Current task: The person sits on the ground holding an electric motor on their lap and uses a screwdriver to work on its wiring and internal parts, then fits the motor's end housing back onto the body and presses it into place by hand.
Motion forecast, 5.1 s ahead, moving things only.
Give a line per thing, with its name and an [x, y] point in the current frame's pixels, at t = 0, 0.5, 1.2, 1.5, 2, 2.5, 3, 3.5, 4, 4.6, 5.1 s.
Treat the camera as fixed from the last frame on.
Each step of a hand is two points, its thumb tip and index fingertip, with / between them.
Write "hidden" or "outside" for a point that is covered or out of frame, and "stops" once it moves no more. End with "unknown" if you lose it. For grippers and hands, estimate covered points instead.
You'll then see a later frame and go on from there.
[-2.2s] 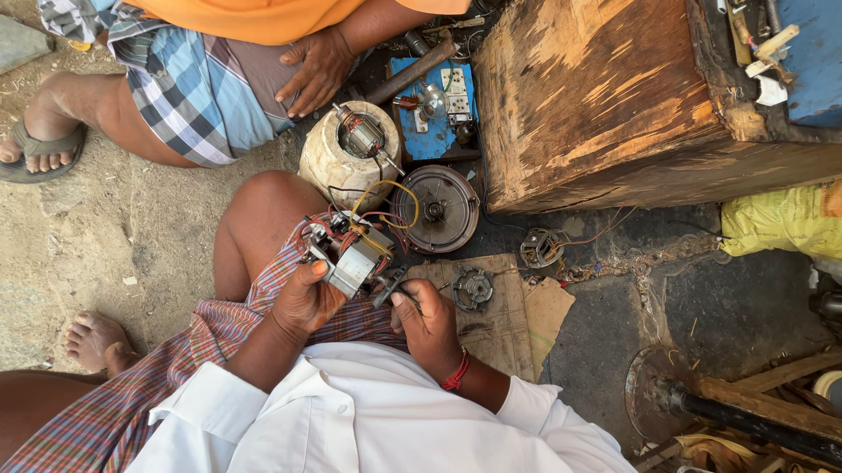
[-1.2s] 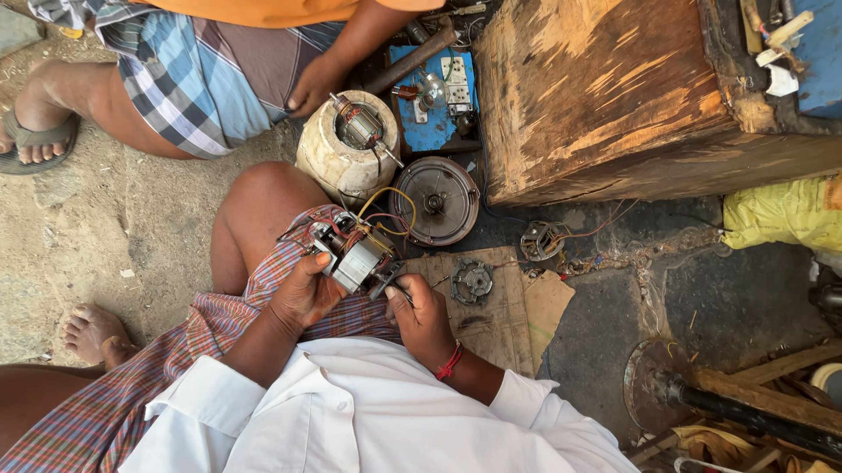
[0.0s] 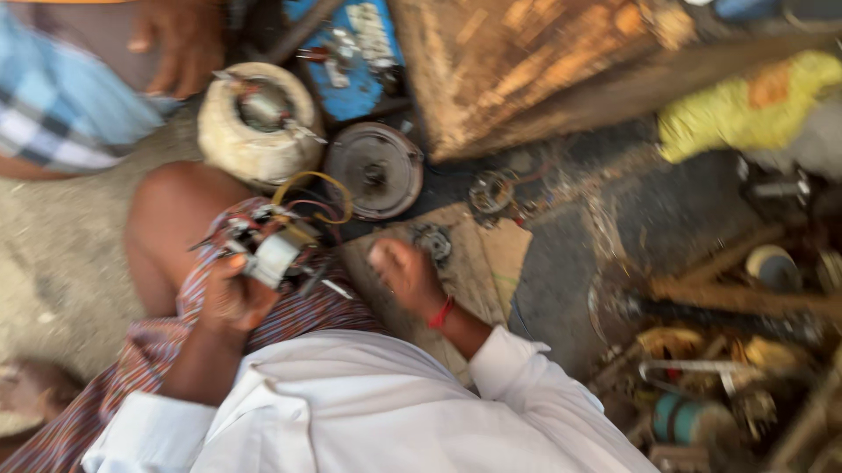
electric motor with wires: [274, 258] [280, 253] [229, 249] [253, 255] [244, 259] [241, 262] [245, 266] [246, 270] [246, 272] [253, 267] [252, 266]
yellow screwdriver: hidden [390, 285] [375, 221] [331, 216] [291, 257] [275, 259] [280, 261] [283, 271] [298, 277] [305, 237] [317, 239]
left hand: [241, 262]/[258, 215] [245, 256]/[278, 219] [200, 251]/[224, 212] [239, 274]/[247, 217] [234, 278]/[246, 224] [233, 283]/[237, 222] [241, 288]/[230, 217] [243, 296]/[229, 228] [243, 295]/[224, 224] [250, 289]/[232, 222] [251, 285]/[233, 221]
right hand: [374, 255]/[373, 251] [397, 274]/[406, 264] [370, 234]/[375, 223] [339, 238]/[335, 221] [310, 266]/[303, 248] [279, 267]/[275, 249] [283, 269]/[280, 253] [283, 279]/[282, 266] [300, 283]/[302, 268] [309, 239]/[304, 231] [323, 245]/[321, 232]

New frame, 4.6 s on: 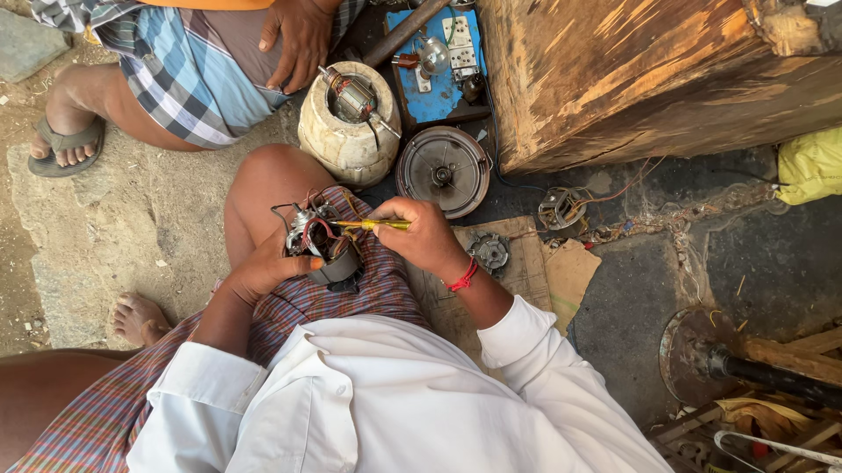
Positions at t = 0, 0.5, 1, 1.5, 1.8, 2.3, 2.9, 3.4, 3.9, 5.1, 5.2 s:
electric motor with wires: [325, 247] [324, 246] [325, 245] [328, 247] [328, 251] [329, 251] [327, 256] [323, 251] [302, 241] [296, 224] [294, 223]
yellow screwdriver: [374, 225] [383, 227] [362, 230] [356, 233] [365, 234] [384, 240] [372, 281] [359, 276] [346, 247] [343, 230] [341, 232]
left hand: [319, 264]/[314, 205] [321, 261]/[315, 204] [323, 262]/[316, 202] [325, 265]/[320, 203] [329, 274]/[321, 205] [323, 275]/[311, 208] [322, 278]/[312, 212] [319, 273]/[311, 212] [281, 238]/[301, 212] [271, 226]/[295, 199] [265, 224]/[293, 198]
right hand: [377, 227]/[373, 220] [388, 234]/[388, 222] [364, 235]/[364, 225] [363, 240]/[366, 230] [370, 239]/[373, 230] [398, 248]/[393, 235] [358, 299]/[370, 283] [350, 290]/[364, 280] [343, 268]/[356, 257] [333, 244]/[345, 238] [329, 243]/[341, 234]

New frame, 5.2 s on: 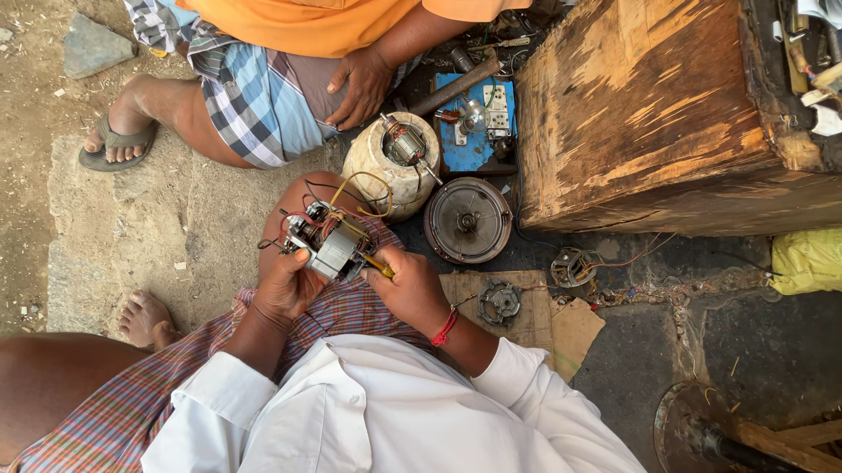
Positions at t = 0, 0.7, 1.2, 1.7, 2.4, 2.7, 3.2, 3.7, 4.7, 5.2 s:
electric motor with wires: [333, 248] [331, 248] [327, 248] [320, 243] [307, 234] [327, 229] [333, 233] [332, 228] [340, 223] [332, 222]
yellow screwdriver: [375, 263] [374, 254] [377, 254] [374, 247] [370, 255] [386, 261] [390, 261] [396, 254] [418, 237] [404, 241]
left hand: [307, 246]/[332, 225] [304, 256]/[311, 201] [299, 258]/[305, 200] [283, 240]/[304, 206] [269, 215]/[306, 199] [293, 213]/[323, 200] [299, 221]/[322, 206] [298, 218]/[319, 202] [309, 223]/[308, 189] [304, 219]/[305, 190]
right hand: [363, 272]/[374, 265] [365, 275]/[376, 271] [363, 276]/[365, 276] [357, 266]/[356, 270] [346, 267]/[348, 265] [367, 265]/[376, 257] [373, 261]/[384, 261] [374, 254]/[388, 260] [392, 246]/[398, 249] [381, 249]/[390, 243]

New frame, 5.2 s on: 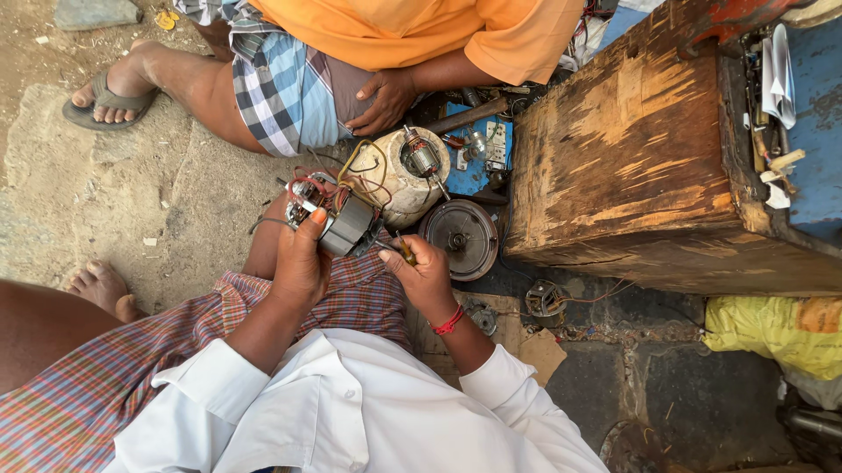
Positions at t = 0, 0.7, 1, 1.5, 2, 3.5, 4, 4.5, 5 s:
electric motor with wires: [341, 221] [336, 236] stops
yellow screwdriver: [405, 250] [377, 255] [366, 257] [369, 254] [372, 259] [370, 263] [371, 261] [369, 263] [363, 264]
left hand: [318, 212]/[318, 186] [318, 220]/[333, 201] [310, 216]/[332, 204] [312, 221]/[331, 205] [318, 221]/[334, 206] [325, 213]/[341, 213] [324, 213]/[341, 216] [325, 211]/[341, 212] [317, 207]/[337, 210]
right hand: [383, 253]/[390, 250] [364, 265]/[360, 270] [346, 267]/[354, 274] [353, 270]/[358, 274] [356, 274]/[358, 275] stops

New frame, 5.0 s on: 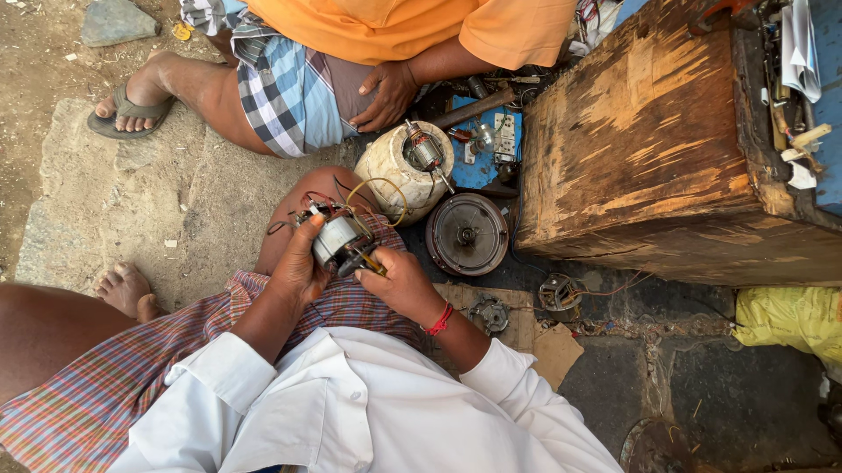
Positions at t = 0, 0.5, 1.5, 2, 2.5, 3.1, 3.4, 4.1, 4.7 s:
electric motor with wires: [338, 238] [337, 233] [334, 219] [330, 216] [327, 216] [326, 215] [327, 214] [322, 213] [327, 224]
yellow screwdriver: [370, 263] [372, 258] [386, 261] [383, 252] [383, 261] [389, 241] [382, 260] [383, 256] [398, 258]
left hand: [322, 207]/[343, 210] [322, 207]/[333, 201] [326, 211]/[298, 175] [315, 203]/[291, 169] [308, 198]/[291, 172] [305, 197]/[292, 174] [311, 200]/[288, 175] [301, 197]/[285, 172] [306, 202]/[303, 189]
right hand: [359, 274]/[372, 275] [358, 268]/[375, 274] [363, 260]/[377, 255] [367, 252]/[376, 259] [362, 255]/[378, 254] [372, 249]/[372, 259] [364, 254]/[378, 250] [362, 255]/[372, 254] [384, 264]/[379, 271]

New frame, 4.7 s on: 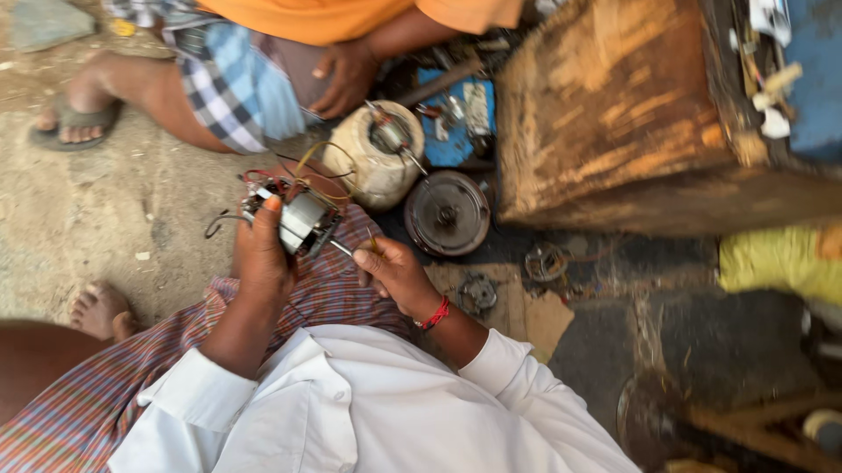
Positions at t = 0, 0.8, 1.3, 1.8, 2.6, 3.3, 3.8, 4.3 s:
electric motor with wires: [297, 218] [357, 237] [362, 239] [368, 237] [373, 223] [364, 216] [371, 208] [358, 207]
yellow screwdriver: [374, 246] [433, 311] [426, 323] stops
round metal motor end housing: [478, 293] [478, 293] [477, 295] [468, 274] [408, 255] [409, 250] [422, 249] [418, 243]
left hand: [271, 198]/[267, 184] [348, 213]/[356, 205] [359, 214]/[355, 200] [364, 212]/[359, 200] [360, 193]/[363, 185] [343, 190]/[348, 181] [354, 193]/[329, 171] [344, 189]/[316, 166]
right hand: [362, 253]/[358, 261] [425, 316]/[434, 305] [462, 302]/[478, 275] [477, 281]/[478, 248] [401, 282]/[427, 246] [397, 277]/[436, 239] [419, 288]/[464, 239] [411, 278]/[453, 231]

